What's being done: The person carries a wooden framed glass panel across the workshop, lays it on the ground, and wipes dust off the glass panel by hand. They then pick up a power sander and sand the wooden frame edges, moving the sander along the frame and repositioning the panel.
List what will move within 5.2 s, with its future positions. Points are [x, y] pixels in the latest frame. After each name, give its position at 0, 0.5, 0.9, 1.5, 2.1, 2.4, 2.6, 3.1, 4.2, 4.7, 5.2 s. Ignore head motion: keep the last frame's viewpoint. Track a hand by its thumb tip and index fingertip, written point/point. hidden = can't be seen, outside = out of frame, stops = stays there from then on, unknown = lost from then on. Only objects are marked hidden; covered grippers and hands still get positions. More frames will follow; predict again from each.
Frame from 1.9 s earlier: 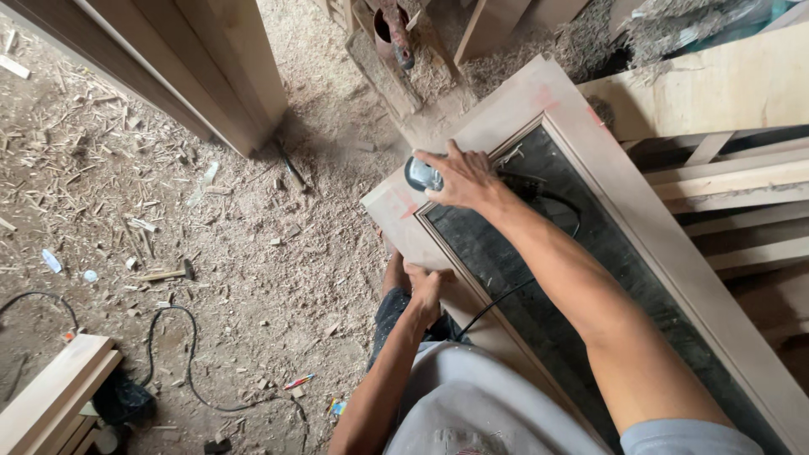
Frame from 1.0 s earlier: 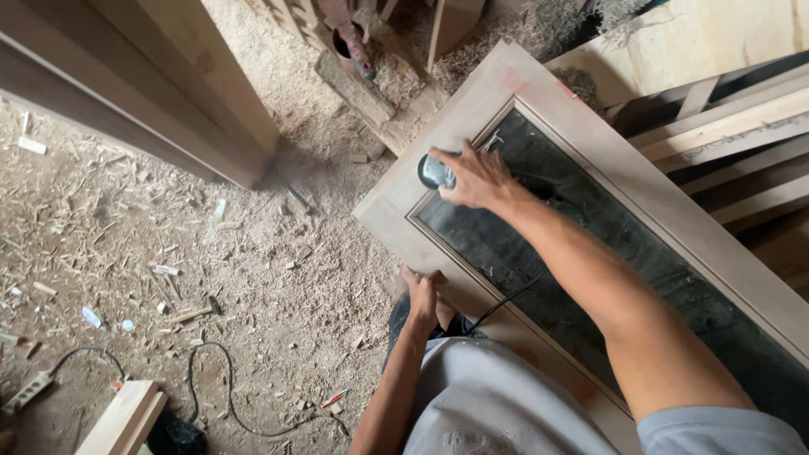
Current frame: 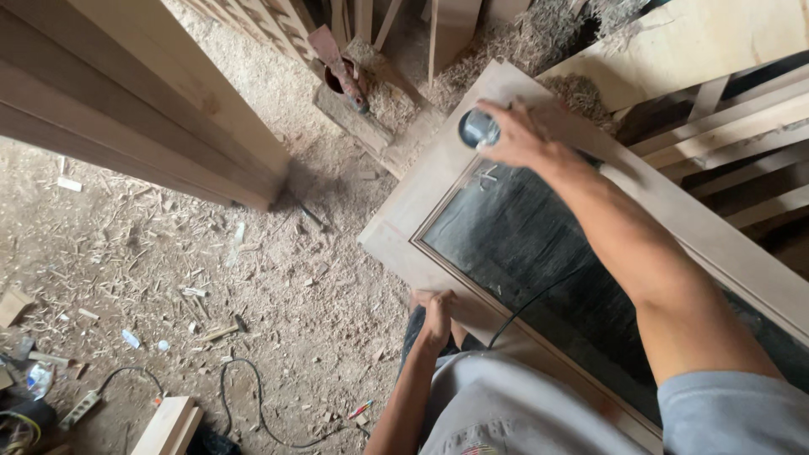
handheld power disc sander: [488, 131] [407, 229] [416, 193] [498, 92] [578, 124] [629, 165] [673, 199] [798, 286] [507, 95] [587, 164] [701, 256]
left hand: [453, 290]/[460, 297] [420, 276]/[436, 285] [433, 280]/[430, 274] [400, 217]/[357, 228] [395, 217]/[359, 229] [393, 209]/[358, 226] [391, 205]/[360, 222] [396, 204]/[360, 223] [401, 223]/[366, 232] [397, 220]/[361, 235] [389, 208]/[351, 224]
right hand: [478, 156]/[475, 101] [408, 251]/[381, 208] [414, 215]/[393, 165] [483, 109]/[495, 49] [560, 140]/[586, 95] [613, 175]/[645, 137] [651, 209]/[692, 172] [767, 279]/outside [491, 108]/[523, 64] [566, 177]/[605, 139] [680, 264]/[726, 233]

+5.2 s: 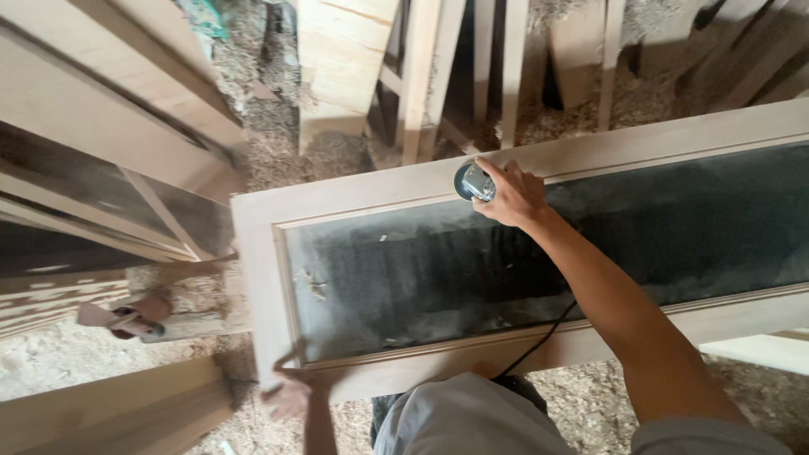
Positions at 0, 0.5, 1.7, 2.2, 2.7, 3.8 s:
handheld power disc sander: [483, 185] [600, 157] [412, 179] [569, 148] [683, 130] [579, 148]
left hand: [264, 359]/[255, 393] [285, 347]/[244, 391] [289, 348]/[245, 378] unknown
right hand: [478, 201]/[480, 156] [587, 173]/[602, 128] [411, 198]/[402, 152] [561, 163]/[570, 116] [675, 147]/[684, 101] [574, 166]/[576, 118]

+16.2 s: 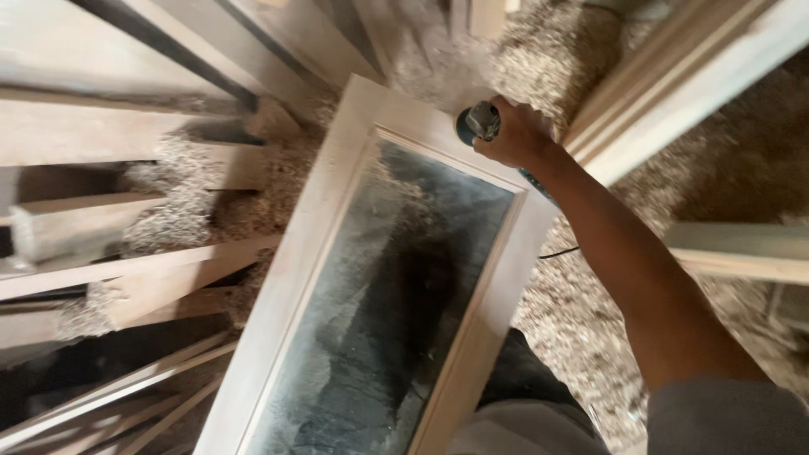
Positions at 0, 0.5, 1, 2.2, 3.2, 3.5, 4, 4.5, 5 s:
handheld power disc sander: [487, 125] [554, 162] [530, 227] [537, 178] [536, 194] [561, 152] [529, 249] [470, 359] [526, 211]
right hand: [477, 149]/[492, 105] [541, 185]/[559, 143] [527, 250]/[529, 204] [543, 199]/[536, 152] [535, 216]/[525, 177] [562, 173]/[557, 128] [531, 267]/[516, 222] [480, 380]/[444, 347] [527, 228]/[514, 188]

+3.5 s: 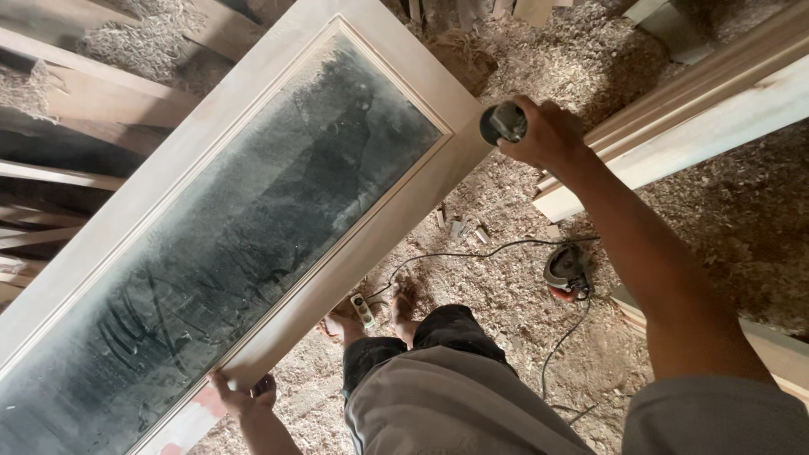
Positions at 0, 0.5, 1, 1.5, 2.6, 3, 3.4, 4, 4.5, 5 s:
handheld power disc sander: [509, 125] [441, 202] [347, 280] [453, 165] [261, 334] [210, 387] [175, 426] [295, 302] [426, 192] [329, 297]
left hand: [201, 371]/[220, 365] [204, 365]/[229, 359] [204, 367]/[218, 356] [204, 368]/[219, 354] outside/[142, 441] outside/[137, 441] outside/[138, 447] [124, 454]/[140, 433] outside/[136, 439] [119, 454]/[144, 433]
right hand: [503, 146]/[514, 100] [437, 220]/[438, 171] [349, 303]/[327, 258] [448, 183]/[449, 139] [260, 353]/[248, 307] [205, 407]/[190, 358] [174, 445]/[151, 405] [299, 317]/[284, 277] [409, 208]/[421, 161] [329, 316]/[321, 271]

